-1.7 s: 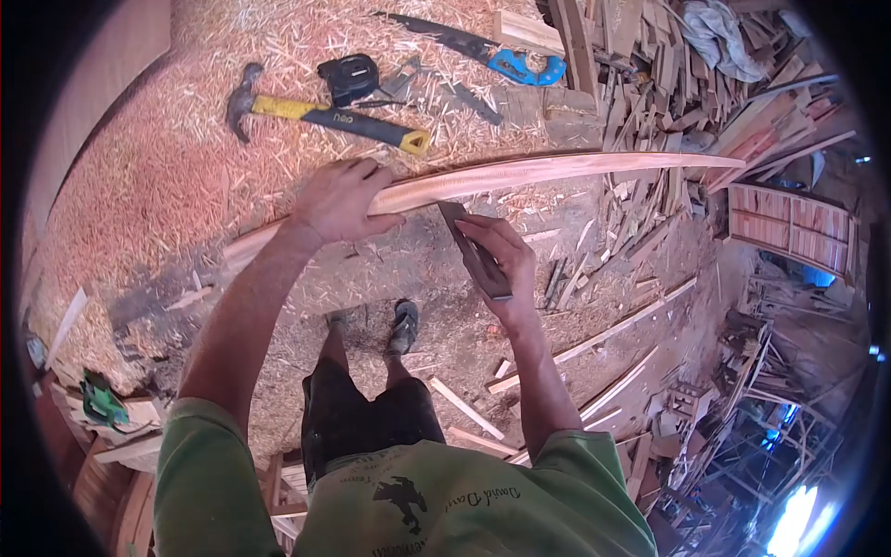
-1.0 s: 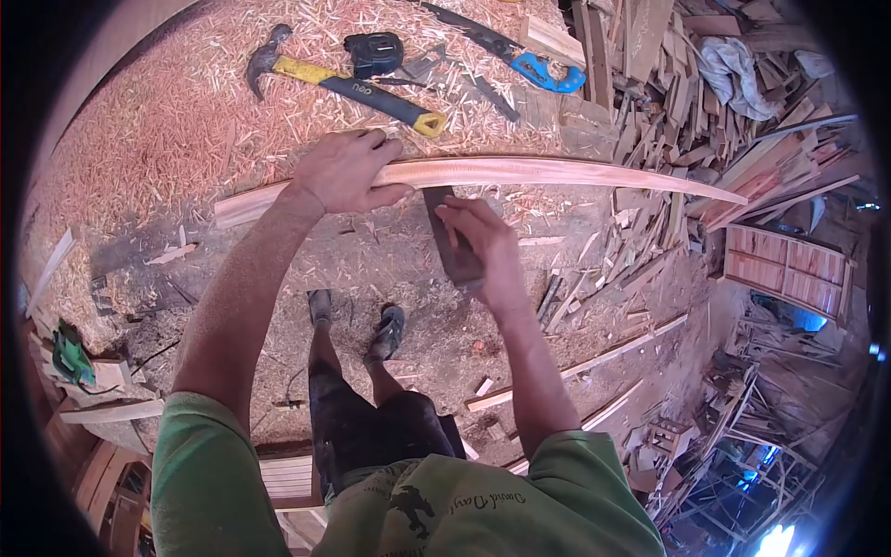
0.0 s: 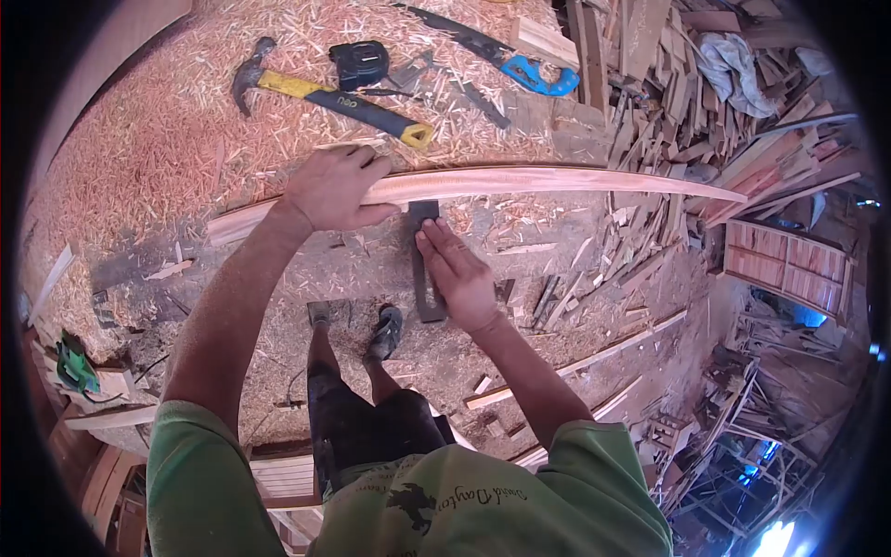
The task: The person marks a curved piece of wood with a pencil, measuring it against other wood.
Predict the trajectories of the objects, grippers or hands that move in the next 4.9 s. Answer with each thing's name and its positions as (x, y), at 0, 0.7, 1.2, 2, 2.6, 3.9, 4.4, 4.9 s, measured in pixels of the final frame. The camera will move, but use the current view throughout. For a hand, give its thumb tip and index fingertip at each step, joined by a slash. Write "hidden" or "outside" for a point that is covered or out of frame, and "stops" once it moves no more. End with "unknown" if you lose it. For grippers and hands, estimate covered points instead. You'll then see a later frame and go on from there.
long curved wooden strip: (494, 178) (494, 179) (491, 178) (465, 183) (517, 178) (485, 177) (438, 172) (410, 172)
dark slotted metal plane blade: (426, 262) (478, 226) (506, 219) (492, 189) (494, 254) (380, 252) (300, 288) (299, 276)
left hand: (391, 209)/(383, 166) (387, 207)/(378, 163) (386, 207)/(379, 165) (390, 206)/(378, 164) (388, 209)/(376, 168) (320, 189)/(329, 175) (262, 197)/(277, 176) (261, 197)/(273, 179)
right hand: (435, 265)/(420, 236) (470, 222)/(454, 210) (492, 219)/(477, 202) (478, 202)/(467, 190) (484, 250)/(482, 231) (374, 241)/(377, 214) (297, 277)/(284, 249) (305, 268)/(285, 234)

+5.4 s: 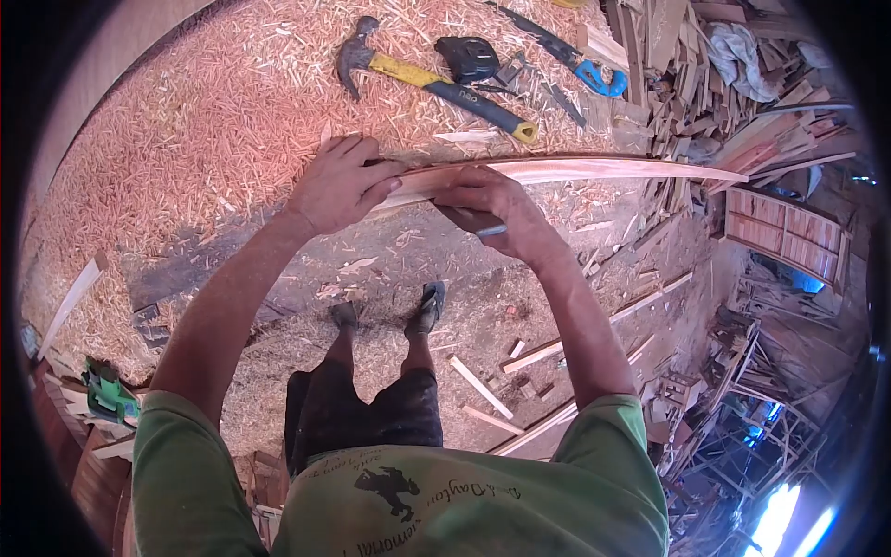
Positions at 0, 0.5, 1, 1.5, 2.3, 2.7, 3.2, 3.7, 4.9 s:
long curved wooden strip: (543, 170) (560, 167) (561, 168) (557, 171) (559, 172) (575, 173) stops
dark slotted metal plane blade: (471, 219) (454, 272) (495, 238) (476, 251) (510, 235) (516, 186) (500, 177) (546, 235) (506, 242)
left hand: (391, 185)/(398, 167) (395, 206)/(402, 166) (391, 213)/(403, 164) (391, 214)/(405, 163) (398, 211)/(407, 163) (393, 211)/(402, 161) (390, 207)/(400, 158) (393, 212)/(404, 163) (395, 180)/(407, 156)
right hand: (456, 214)/(441, 197) (458, 263)/(444, 235) (487, 226)/(476, 205) (479, 241)/(468, 215) (509, 227)/(495, 207) (505, 199)/(488, 190) (500, 196)/(486, 188) (532, 222)/(530, 205) (500, 227)/(511, 208)

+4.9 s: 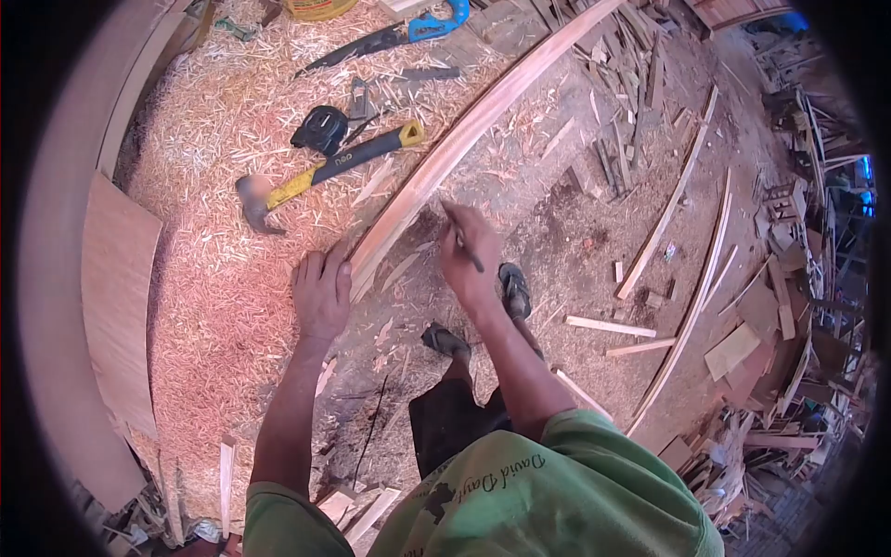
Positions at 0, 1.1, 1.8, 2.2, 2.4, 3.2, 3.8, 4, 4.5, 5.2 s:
long curved wooden strip: (476, 123) (451, 155) (488, 170) (478, 180) (481, 170) (499, 148) (472, 192) (467, 193) (518, 119) (520, 106)
dark slotted metal plane blade: (462, 237) (412, 285) (482, 271) (433, 347) (438, 358) (519, 188) (429, 353) (399, 406) (568, 151) (571, 104)
left hand: (344, 267)/(341, 242) (351, 274)/(353, 257) (399, 301)/(398, 276) stops
right hand: (448, 230)/(443, 208) (403, 284)/(398, 260) (477, 260)/(478, 237) (435, 330)/(428, 309) (433, 350)/(422, 336) (517, 182)/(513, 166) (431, 341)/(424, 317) (400, 408)/(386, 389) (564, 144)/(565, 129) (570, 96)/(565, 83)

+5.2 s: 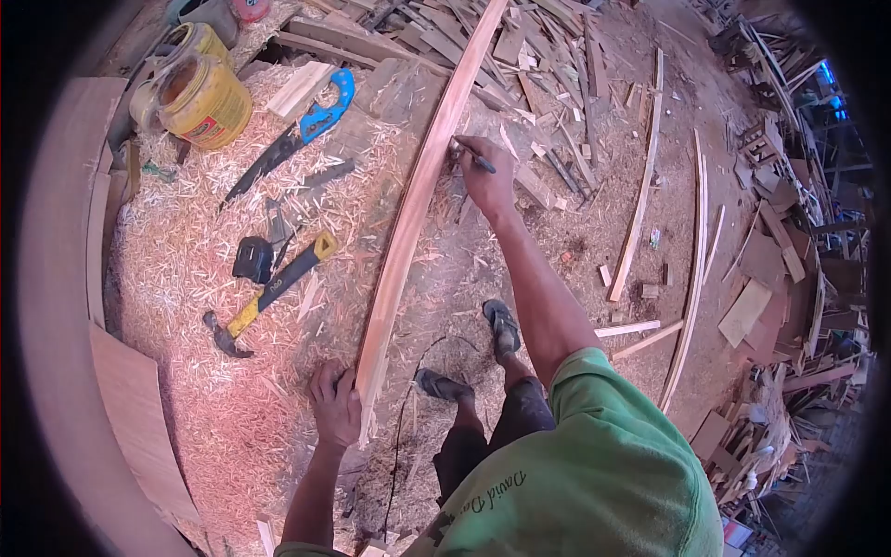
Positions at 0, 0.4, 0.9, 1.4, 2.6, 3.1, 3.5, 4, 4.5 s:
long curved wooden strip: (425, 174) (417, 199) (399, 257) (403, 252) (470, 187) (498, 168) (515, 270) (600, 185) outside
dark slotted metal plane blade: (473, 156) (466, 182) (400, 401) (423, 479) (365, 225) (370, 232) stops
left hand: (355, 393)/(350, 371) (356, 392)/(350, 369) (355, 393)/(351, 370) (369, 399)/(349, 375) (439, 514)/(409, 515) (446, 534)/(424, 539) (443, 542)/(414, 551) (444, 408)/(418, 397) unknown
right hand: (467, 150)/(459, 136) (453, 182)/(446, 173) (397, 396)/(386, 376) (418, 486)/(409, 479) (350, 234)/(346, 239) (472, 138)/(475, 141) (505, 165)/(503, 171) (683, 8)/(656, 15) (534, 188)/(523, 150)

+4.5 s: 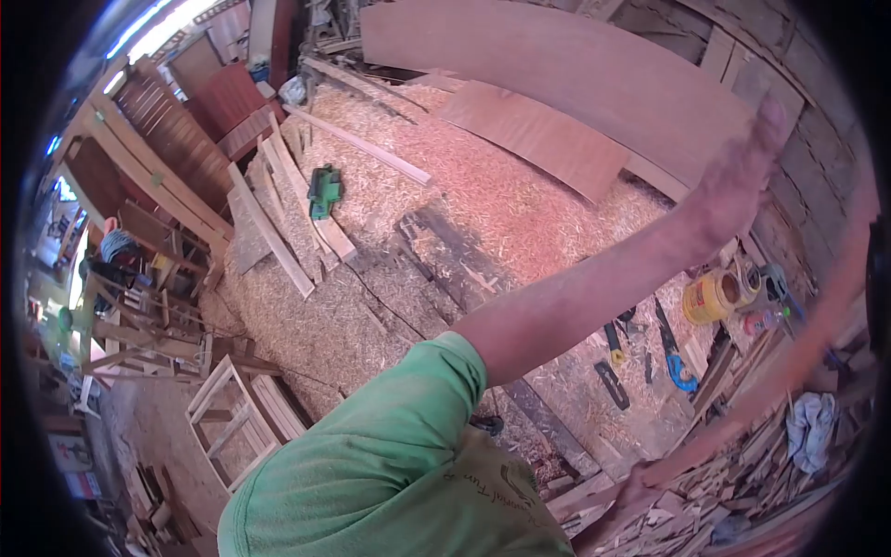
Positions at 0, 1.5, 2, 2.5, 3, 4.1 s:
long curved wooden strip: (745, 407) (532, 321) (511, 299) (509, 299) (510, 301) (479, 262)
dark slotted metal plane blade: (611, 386) (610, 384) (612, 362) (566, 322) (542, 305) (538, 299)
left hand: (759, 115)/(773, 154) (481, 277)/(478, 251) (479, 284)/(481, 257) (477, 283)/(477, 263) (486, 308)/(493, 286) (431, 243)/(432, 220)
right hand: (645, 464)/(659, 461) (612, 403)/(627, 384) (612, 374)/(617, 373) (568, 314)/(570, 311) (541, 294)/(548, 286) (541, 295)/(545, 279)

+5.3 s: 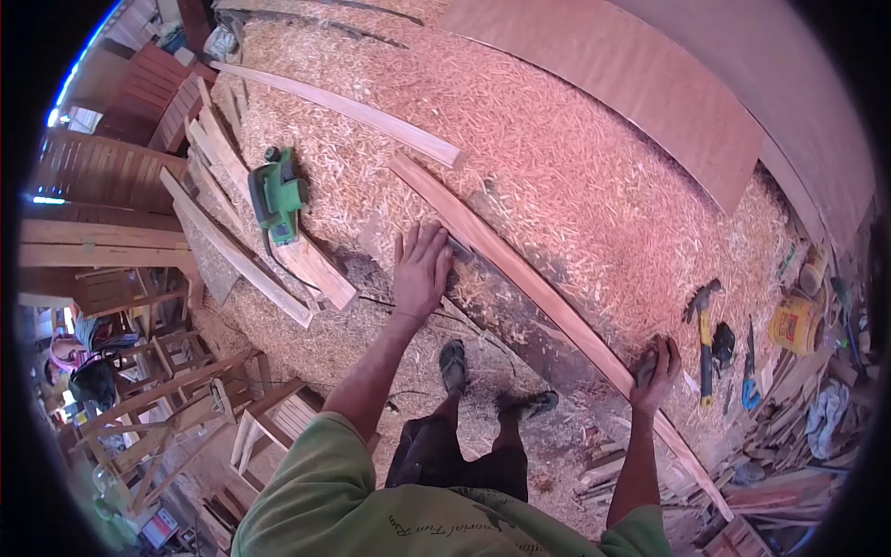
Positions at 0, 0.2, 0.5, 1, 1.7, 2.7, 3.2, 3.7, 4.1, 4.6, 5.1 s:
long curved wooden strip: (564, 315) (552, 304) (538, 292) (542, 298) (563, 315) (606, 358) (594, 345) (592, 344) (594, 344) (581, 330) (578, 331)
dark slotted metal plane blade: (647, 368) (648, 368) (647, 372) (644, 371) (648, 365) (649, 410) (624, 381) (605, 394) (606, 404) (609, 359) (592, 385)
left hand: (449, 254)/(439, 228) (391, 176)/(391, 181) (387, 162)/(396, 177) (380, 167)/(401, 177) (402, 178)/(410, 172) (569, 252)/(556, 242) stops
right hand: (651, 353)/(661, 336) (650, 359)/(661, 338) (653, 354)/(660, 339) (651, 351)/(659, 336) (653, 354)/(663, 337) (636, 406)/(637, 396) (609, 384)/(611, 375) (602, 395)/(600, 375) (599, 395)/(603, 382) (593, 364)/(592, 356) (582, 369)/(584, 362)

